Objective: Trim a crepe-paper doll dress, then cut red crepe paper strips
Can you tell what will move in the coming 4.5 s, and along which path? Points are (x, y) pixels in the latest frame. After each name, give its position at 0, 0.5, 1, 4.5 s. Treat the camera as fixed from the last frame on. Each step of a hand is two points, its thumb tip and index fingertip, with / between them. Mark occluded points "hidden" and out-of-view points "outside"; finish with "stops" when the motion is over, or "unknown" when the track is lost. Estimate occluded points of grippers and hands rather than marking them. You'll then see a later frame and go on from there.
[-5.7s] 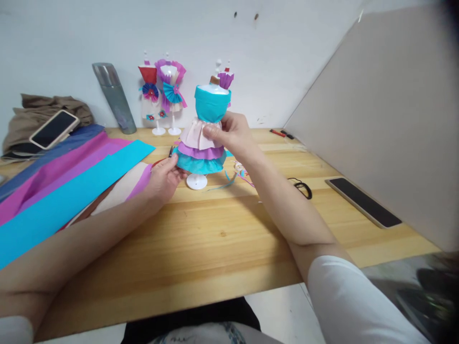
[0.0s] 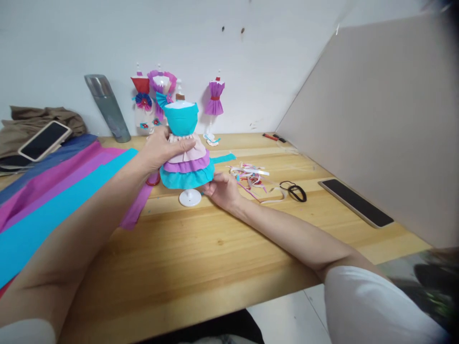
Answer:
right hand: (210, 176)/(212, 180) (199, 173)/(206, 176) (203, 164)/(211, 173) (188, 183)/(191, 192)

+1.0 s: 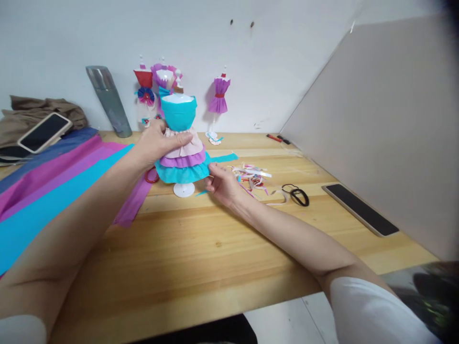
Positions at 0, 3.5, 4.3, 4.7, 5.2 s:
mini mannequin with teal, pink and purple tiered dress: (181, 142) (185, 143) (186, 143) (191, 147) (190, 148)
left hand: (192, 135)/(185, 137) (196, 135)/(187, 136) (200, 135)/(190, 136) (206, 141)/(195, 138) (197, 152)/(191, 141)
right hand: (204, 163)/(212, 172) (187, 182)/(190, 192) (180, 190)/(182, 193) (178, 194)/(181, 199) (175, 207)/(175, 205)

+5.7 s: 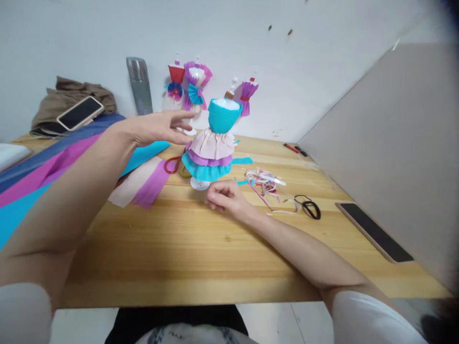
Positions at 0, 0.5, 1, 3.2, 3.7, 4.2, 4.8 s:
mini mannequin with teal, pink and purple tiered dress: (214, 143) (212, 146) (212, 144) (202, 127) (170, 83) (167, 71) (158, 89)
scissors with red and yellow handles: (178, 164) (178, 164) (178, 164) (178, 164) hidden hidden (205, 144)
left hand: (193, 145)/(200, 120) (191, 171)/(190, 173) (194, 167)/(188, 172) (200, 182)/(197, 180) (182, 151)/(178, 151) (182, 148)/(180, 150) (176, 147)/(174, 149)
right hand: (200, 196)/(209, 204) (221, 138)/(217, 117) (207, 144)/(209, 135) (221, 115)/(208, 118) (170, 165)/(172, 165) unknown

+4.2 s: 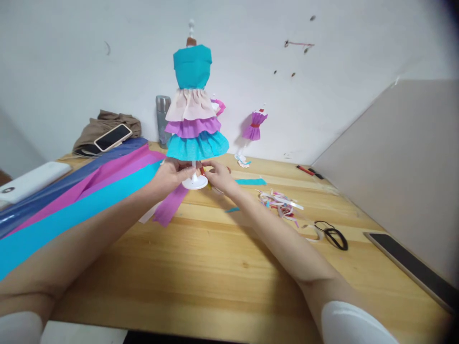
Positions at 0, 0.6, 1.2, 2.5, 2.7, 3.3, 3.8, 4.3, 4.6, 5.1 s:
mini mannequin with teal, pink and purple tiered dress: (193, 108) (185, 121) (195, 131) (192, 115) (184, 110) (198, 120) (203, 117) (208, 128) (208, 127) (200, 100)
scissors with red and yellow handles: hidden (225, 168) (224, 167) (222, 176) (232, 168) (246, 164) (276, 161) (260, 157) (256, 159) (262, 188)
thin white tape roll: hidden (213, 191) (202, 195) (202, 186) (209, 178) (217, 190) stops
left hand: (202, 170)/(200, 171) (197, 169)/(194, 170) (205, 177)/(203, 179) (198, 165)/(196, 167) (194, 160)/(192, 162) (206, 179)/(200, 179) (206, 179)/(201, 179) (212, 179)/(205, 179) (211, 179)/(205, 180) (196, 167)/(190, 171)

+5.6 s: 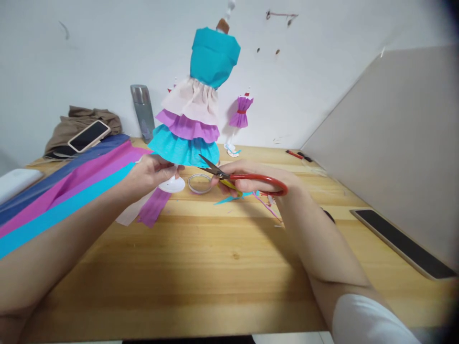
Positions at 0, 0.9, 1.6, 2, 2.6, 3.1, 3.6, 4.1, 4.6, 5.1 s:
mini mannequin with teal, pink and purple tiered dress: (195, 103) (202, 112) (203, 116) (205, 118) (201, 119) (200, 118) (198, 117) (187, 108) (193, 113) (189, 114)
scissors with red and yellow handles: (233, 179) (231, 180) (230, 180) (229, 181) (229, 179) (231, 181) (227, 182) (231, 184) (245, 178) (241, 181)
left hand: (183, 171)/(175, 175) (183, 173)/(177, 179) (184, 176)/(178, 182) (183, 176)/(176, 183) (183, 178)/(178, 184) (184, 176)/(180, 182) (185, 177)/(180, 185) (183, 172)/(178, 180) (186, 175)/(179, 184) (185, 176)/(181, 183)
right hand: (233, 189)/(212, 190) (231, 193)/(217, 195) (231, 196)/(228, 196) (231, 201)/(225, 196) (229, 201)/(234, 195) (228, 204)/(223, 193) (226, 201)/(219, 196) (225, 206)/(228, 195) (251, 200)/(233, 192) (253, 201)/(227, 193)

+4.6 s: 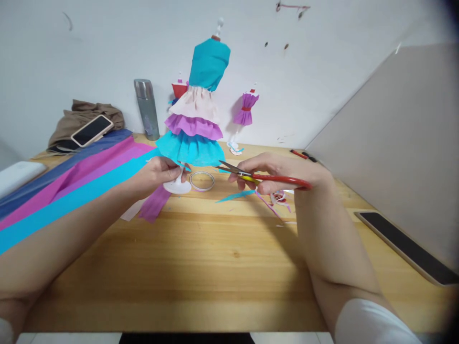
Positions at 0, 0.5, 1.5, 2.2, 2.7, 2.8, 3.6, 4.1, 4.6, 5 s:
mini mannequin with teal, pink and purple tiered dress: (197, 108) (193, 109) (185, 113) (193, 119) (198, 123) stops
scissors with red and yellow handles: (250, 176) (245, 178) (239, 178) (237, 180) stops
left hand: (189, 172)/(181, 180) (188, 173)/(183, 180) (185, 172)/(188, 177) (187, 176)/(185, 186) (189, 179)/(184, 191) stops
right hand: (256, 198)/(237, 190) (258, 200)/(230, 191) (254, 194)/(218, 190) (242, 204)/(215, 192) (238, 207)/(220, 194) (238, 208)/(221, 195) (241, 206)/(223, 194) stops

